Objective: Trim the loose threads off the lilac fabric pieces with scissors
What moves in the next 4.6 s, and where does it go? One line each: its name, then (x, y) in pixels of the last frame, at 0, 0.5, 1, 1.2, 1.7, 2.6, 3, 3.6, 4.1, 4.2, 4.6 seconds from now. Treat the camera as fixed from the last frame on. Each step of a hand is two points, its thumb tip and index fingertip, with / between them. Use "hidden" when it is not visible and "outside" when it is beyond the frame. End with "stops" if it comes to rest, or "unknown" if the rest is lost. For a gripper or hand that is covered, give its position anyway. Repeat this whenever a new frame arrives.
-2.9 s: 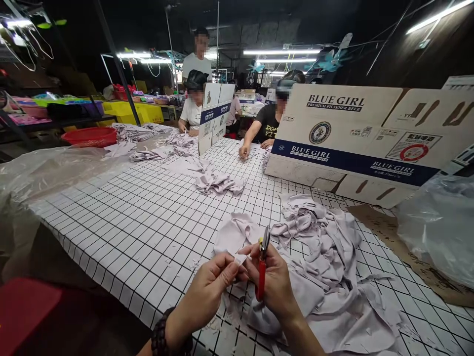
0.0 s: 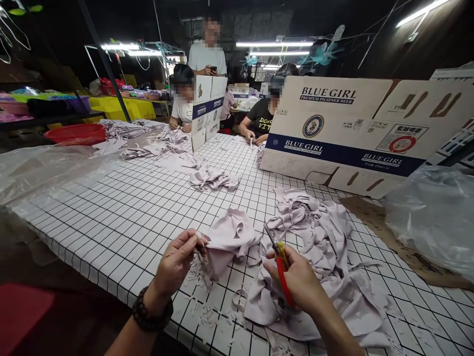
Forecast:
red and yellow handled scissors: (280, 261) (232, 244) (241, 240) (231, 242) (240, 230) (249, 251) (248, 252) (254, 274) stops
lilac fabric piece: (229, 239) (212, 242) (211, 235) (208, 237) (203, 243) stops
left hand: (197, 238)/(203, 245) (184, 233)/(178, 228) (218, 255)/(219, 255) (219, 260)/(220, 263) (228, 266)/(217, 261) (229, 261)/(233, 270) stops
right hand: (266, 263)/(271, 259) (232, 249)/(232, 246) (225, 241)/(235, 245) (212, 243)/(227, 255) (223, 231)/(225, 233) (231, 268)/(241, 257) (228, 262)/(241, 257) (245, 284)/(262, 279) (245, 281)/(265, 281) (245, 281)/(266, 282) (248, 278)/(268, 283)

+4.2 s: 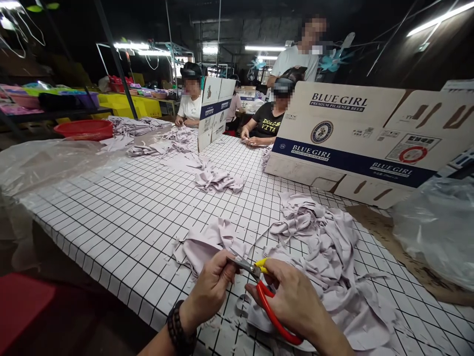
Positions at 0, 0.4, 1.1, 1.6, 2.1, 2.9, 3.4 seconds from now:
red and yellow handled scissors: (261, 280) (261, 281) (298, 288) hidden hidden (250, 260) (279, 245)
lilac fabric piece: (209, 244) (208, 244) (209, 227) (199, 204) stops
lilac fabric piece: hidden hidden hidden (289, 226) (254, 241) (232, 266) (247, 264)
left hand: (235, 262)/(239, 273) (235, 262)/(239, 275) (216, 190)/(220, 196) (283, 218)/(279, 213) (231, 234)/(224, 241) (234, 303)/(232, 309) (264, 288)/(265, 302)
right hand: (250, 286)/(272, 288) (253, 283)/(274, 290) (281, 288)/(300, 302) unknown

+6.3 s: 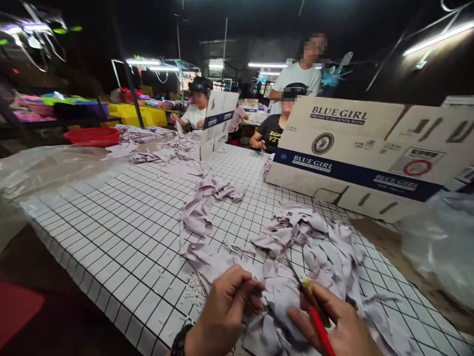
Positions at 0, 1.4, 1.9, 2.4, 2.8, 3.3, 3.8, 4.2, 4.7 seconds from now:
red and yellow handled scissors: (308, 300) (290, 324) (289, 327) (289, 326) (288, 325) (294, 263) (236, 238) (234, 244) (305, 216)
lilac fabric piece: (213, 265) (220, 266) (217, 265) (217, 263) (218, 263) (216, 266) (219, 276) (219, 272) (211, 252)
left hand: (258, 281)/(263, 297) (261, 295)/(264, 318) (258, 296)/(261, 318) (257, 295)/(261, 316) (259, 295)/(262, 315) (246, 302)/(253, 322) (227, 329)/(236, 353) (228, 314)/(227, 339) (190, 230)/(189, 241)
right hand: (289, 313)/(307, 323) (281, 327)/(306, 346) (281, 334)/(308, 349) (276, 330)/(315, 349) (274, 328)/(313, 347) (275, 265)/(281, 266) (231, 236)/(234, 235) (226, 244)/(234, 242) (275, 214)/(288, 219)

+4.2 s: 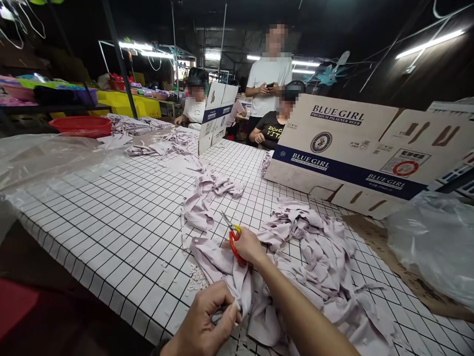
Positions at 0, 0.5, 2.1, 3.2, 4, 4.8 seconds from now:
red and yellow handled scissors: (235, 237) (308, 212) (254, 266) (262, 287) (263, 291) (328, 313)
lilac fabric piece: (222, 265) (216, 246) (209, 255) (201, 251) (201, 253) (206, 233)
left hand: (236, 304)/(235, 327) (194, 225)/(193, 236) (242, 278)/(245, 290) (239, 271)/(241, 288) (240, 272)/(243, 290) (215, 193)/(217, 196)
right hand: (227, 237)/(234, 236) (279, 209)/(290, 214) (240, 272)/(250, 268) (249, 296)/(269, 293) (253, 292)/(278, 302) (306, 316)/(327, 329)

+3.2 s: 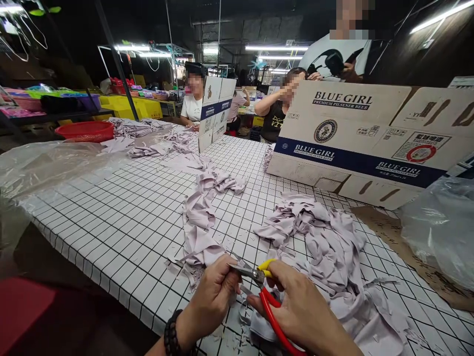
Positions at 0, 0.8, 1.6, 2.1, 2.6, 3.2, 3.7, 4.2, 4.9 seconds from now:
red and yellow handled scissors: (264, 284) (265, 288) (334, 311) (303, 249) (380, 294) outside (318, 285) (270, 243) (313, 279)
lilac fabric piece: (201, 249) (201, 250) (205, 231) (194, 225) stops
lilac fabric piece: hidden hidden hidden (285, 241) (297, 225) (306, 246) (295, 249) (284, 237) (273, 263)
left hand: (238, 268)/(242, 286) (240, 270)/(243, 287) (213, 190)/(216, 194) (277, 250)/(275, 244) (249, 213)/(249, 215) (309, 282)/(301, 286) (290, 284)/(287, 297) (266, 288)/(284, 299) (286, 301)/(285, 314)
right hand: (250, 294)/(271, 290) (254, 290)/(280, 299) (311, 314)/(334, 327) (301, 251)/(301, 255) (338, 292)/(351, 295) outside (298, 277)/(309, 291) (264, 240)/(270, 244) (302, 281)/(312, 281)

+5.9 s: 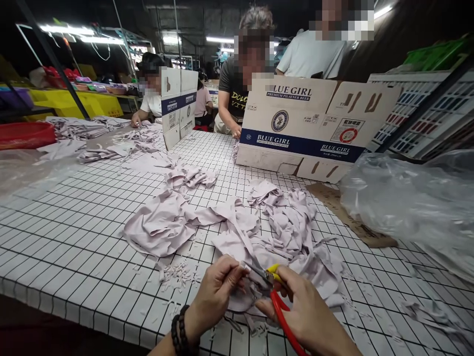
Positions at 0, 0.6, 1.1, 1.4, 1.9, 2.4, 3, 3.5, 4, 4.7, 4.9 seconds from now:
red and yellow handled scissors: (273, 287) (268, 287) (267, 288) (266, 288) (272, 279) (259, 282) (258, 285) (258, 287) (257, 285) (257, 285) (276, 254)
left hand: (242, 267)/(247, 282) (243, 267)/(244, 287) (242, 267)/(245, 284) (241, 268)/(244, 284) (240, 267)/(245, 281) (233, 266)/(240, 279) (235, 267)/(238, 284) (234, 269)/(239, 282) (233, 269)/(235, 287) (233, 268)/(236, 285) (231, 266)/(233, 282)
right hand: (260, 297)/(276, 294) (257, 297)/(274, 296) (259, 292)/(280, 301) (258, 290)/(281, 300) (255, 285)/(283, 291) (247, 297)/(268, 292) (247, 292)/(272, 294) (247, 292)/(271, 298) (250, 294)/(271, 297) (248, 291)/(274, 296) (254, 257)/(266, 267)

